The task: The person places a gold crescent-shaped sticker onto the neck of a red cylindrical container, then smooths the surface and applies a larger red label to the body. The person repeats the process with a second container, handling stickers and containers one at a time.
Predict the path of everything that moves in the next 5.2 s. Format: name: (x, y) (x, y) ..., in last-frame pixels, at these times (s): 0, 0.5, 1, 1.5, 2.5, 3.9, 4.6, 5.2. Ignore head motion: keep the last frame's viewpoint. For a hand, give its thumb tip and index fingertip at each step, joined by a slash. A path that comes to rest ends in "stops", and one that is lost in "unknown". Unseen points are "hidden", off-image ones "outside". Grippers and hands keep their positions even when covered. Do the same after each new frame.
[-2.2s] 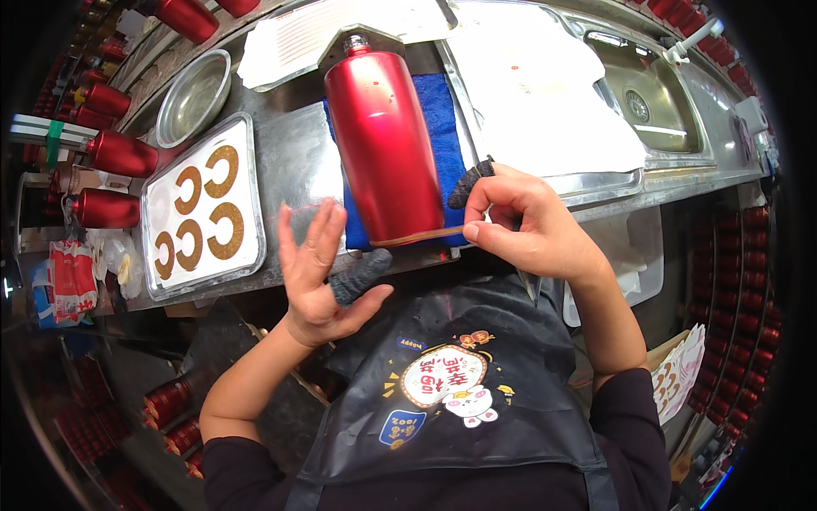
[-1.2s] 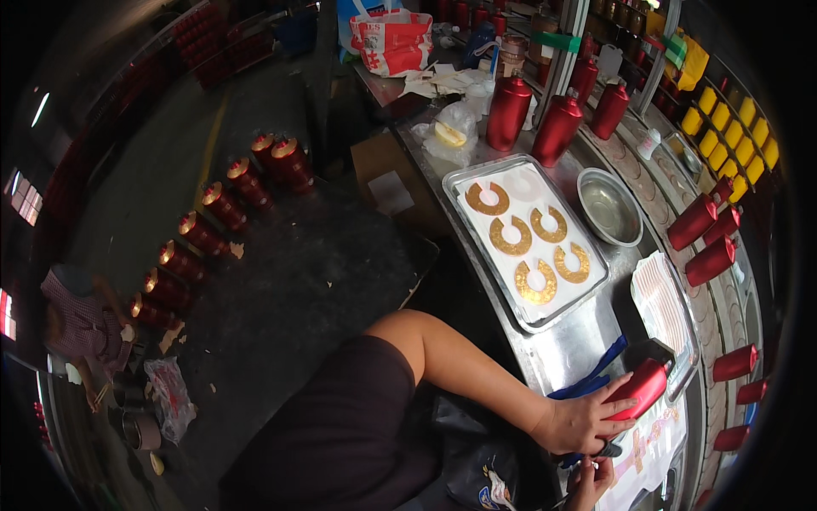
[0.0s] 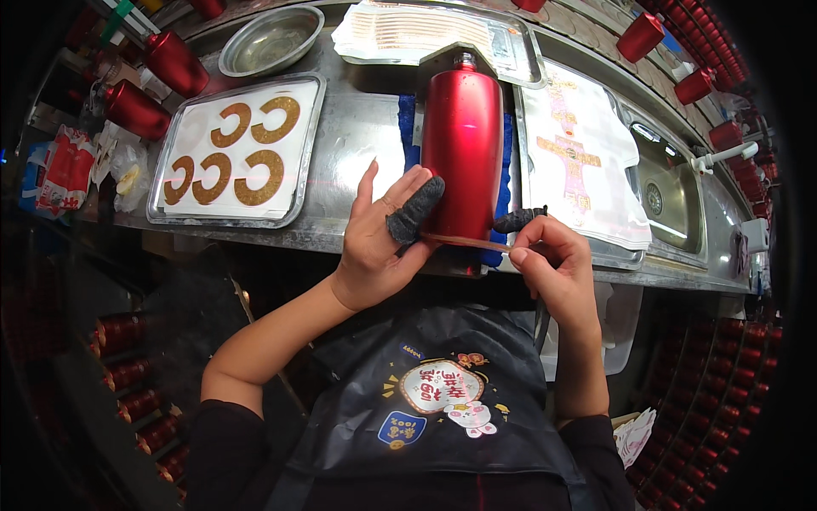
thin gold strip decal: (465, 241) (473, 245) (473, 242) (491, 242) (474, 243) (475, 244) (459, 244) (468, 242)
small dark scraper: (540, 322) (550, 326) (544, 313) (531, 308) (540, 311) (536, 312) stops
left hand: (429, 248)/(434, 191) (412, 262)/(421, 233) (409, 259)/(427, 232) (442, 255)/(457, 244) (413, 263)/(432, 237) (418, 262)/(436, 243) (425, 271)/(425, 217) (426, 262)/(441, 244)
right hand: (513, 254)/(520, 257) (535, 262)/(540, 267) (523, 246)/(526, 252) (507, 243)/(513, 248) (515, 246)/(521, 253) (512, 251)/(518, 256) (501, 257)/(509, 262) (505, 249)/(511, 255)

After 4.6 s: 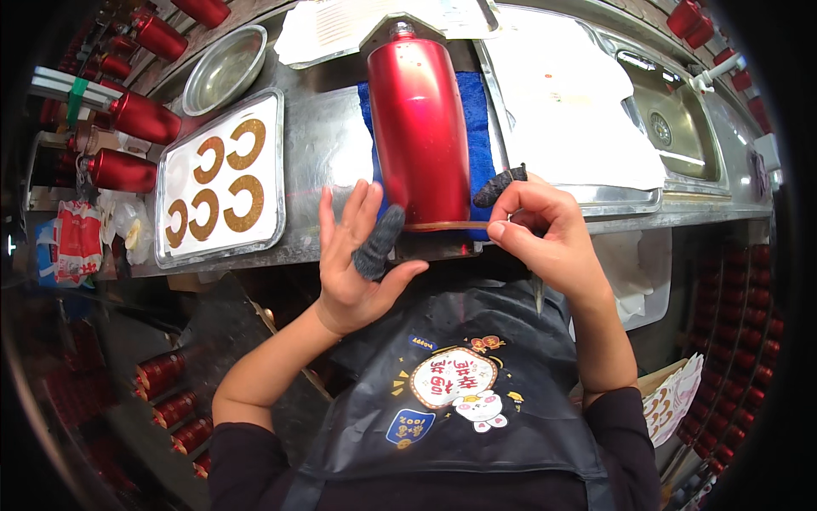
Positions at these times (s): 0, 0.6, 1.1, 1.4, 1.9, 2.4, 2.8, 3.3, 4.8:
small dark scraper: (539, 293) (538, 285) (528, 290) (537, 295) (531, 283) (521, 292) (521, 283) (520, 283) hidden
left hand: (419, 260)/(401, 205) (417, 251)/(426, 229) (426, 239)/(407, 180) (409, 263)/(400, 224) (426, 244)/(447, 216) (408, 250)/(398, 204) (403, 248)/(418, 221) (442, 226)/(443, 182) (413, 275)/(400, 232)
right hand: (492, 231)/(502, 234) (497, 220)/(505, 225) (482, 228)/(494, 232) (493, 226)/(502, 231) (483, 220)/(494, 225) (475, 225)/(483, 228) (479, 219)/(488, 224) (477, 221)/(484, 224) (428, 219)/(472, 184)

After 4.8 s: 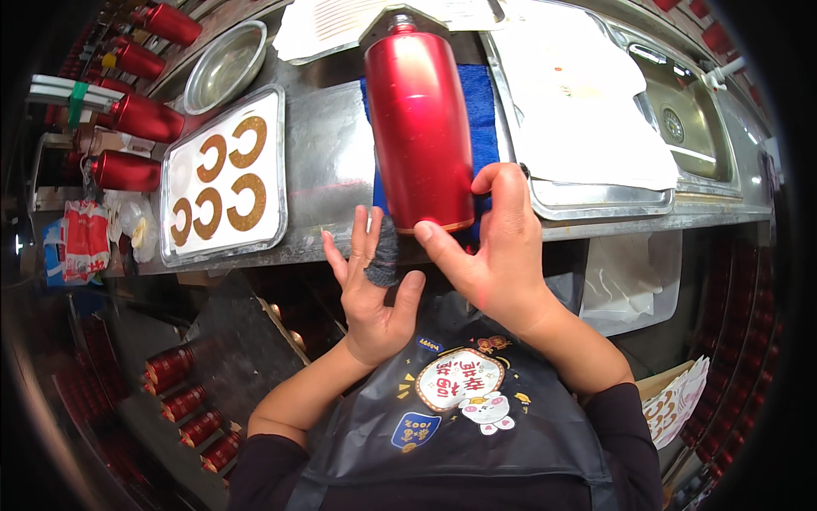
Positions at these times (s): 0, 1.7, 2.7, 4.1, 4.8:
thin gold strip decal: (442, 226) hidden (425, 232) hidden (434, 233)
left hand: (418, 275)/(405, 232) (448, 211)/(453, 174) (431, 225)/(405, 156) unknown
right hand: (433, 219)/(478, 184) (492, 249)/(480, 225) (483, 284)/(466, 252) (624, 70)/(629, 67) (614, 69)/(630, 80)

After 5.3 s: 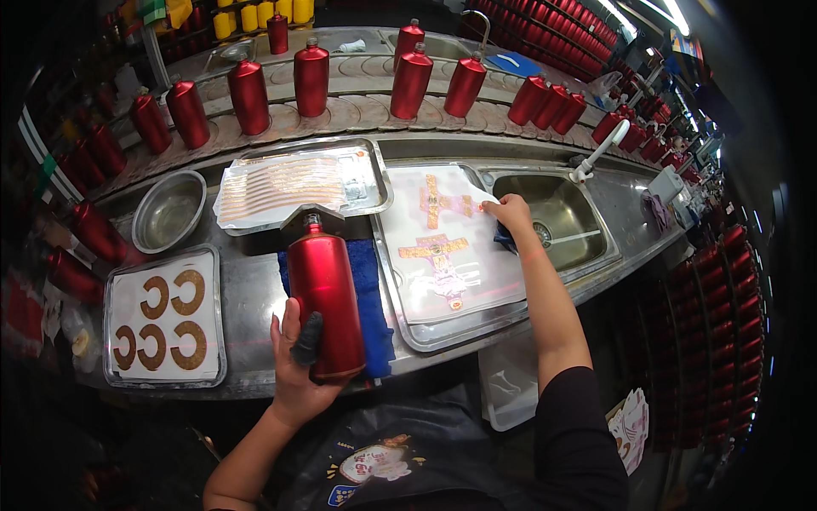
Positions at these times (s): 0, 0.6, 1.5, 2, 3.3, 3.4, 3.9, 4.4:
large cross-shaped gold label decal: (440, 203) (440, 203) (463, 195) (369, 319) (340, 307) stops
small dark scraper: (503, 238) (502, 232) (498, 229) (467, 301) hidden hidden hidden hidden
left hand: (354, 370)/(318, 314) (356, 371)/(321, 314) (361, 372)/(314, 302) (252, 364)/(258, 286) (332, 338)/(314, 274) (332, 337)/(313, 273) (332, 328)/(315, 265) (331, 326)/(311, 263)
right hand: (485, 204)/(499, 211) (489, 201)/(500, 207) (475, 177)/(482, 177) (373, 269)/(386, 251) (347, 333)/(331, 275) (343, 331)/(327, 273) (342, 329)/(329, 263) (344, 324)/(331, 260)

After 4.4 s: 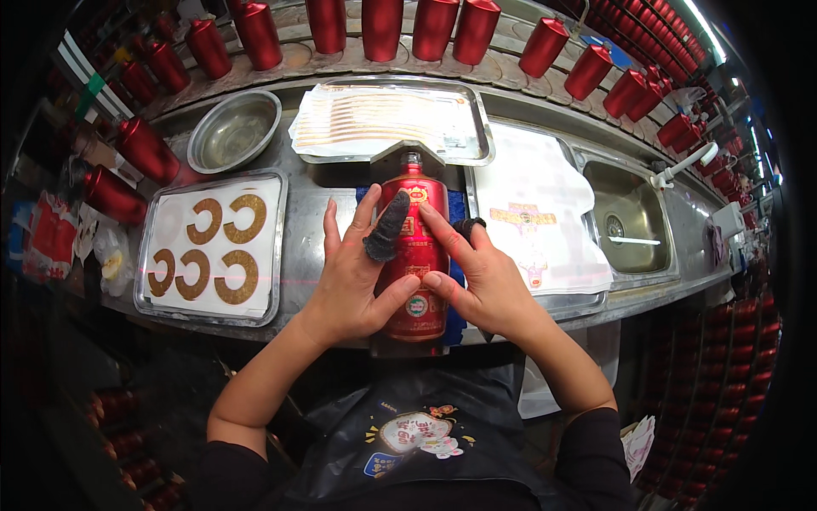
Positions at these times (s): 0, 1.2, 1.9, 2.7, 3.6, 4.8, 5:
left hand: (415, 283)/(407, 208) (403, 309)/(395, 228) (405, 316)/(400, 235) (401, 317)/(379, 225) (404, 315)/(400, 234) (408, 309)/(409, 232) (414, 302)/(415, 225)
right hand: (428, 282)/(428, 208) (437, 313)/(434, 233) (430, 321)/(428, 236) (445, 312)/(449, 219) (432, 309)/(433, 222) (429, 295)/(427, 210) (431, 286)/(427, 205)

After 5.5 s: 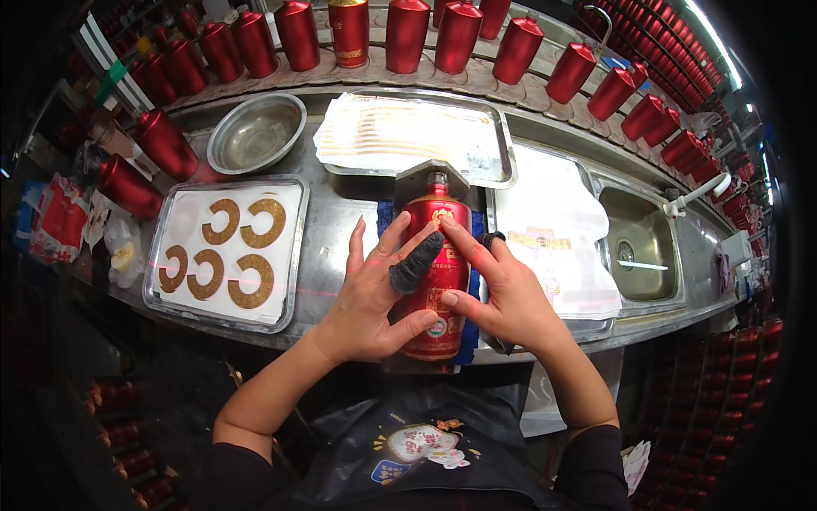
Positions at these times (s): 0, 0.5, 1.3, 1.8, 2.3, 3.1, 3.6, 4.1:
large cross-shaped gold label decal: (440, 284) (441, 280) (438, 281) (439, 280) (439, 280) (437, 283) (408, 278) (401, 278)
small dark scraper: (498, 342) (505, 338) (505, 365) (507, 365) (507, 365) (512, 345) (507, 364) (497, 360)
right hand: (447, 301)/(447, 223) (456, 293)/(461, 217) (454, 334)/(458, 254) (458, 333)/(461, 252) (459, 332)/(467, 247) (466, 304)/(486, 225) (466, 314)/(480, 248) (449, 321)/(466, 243)

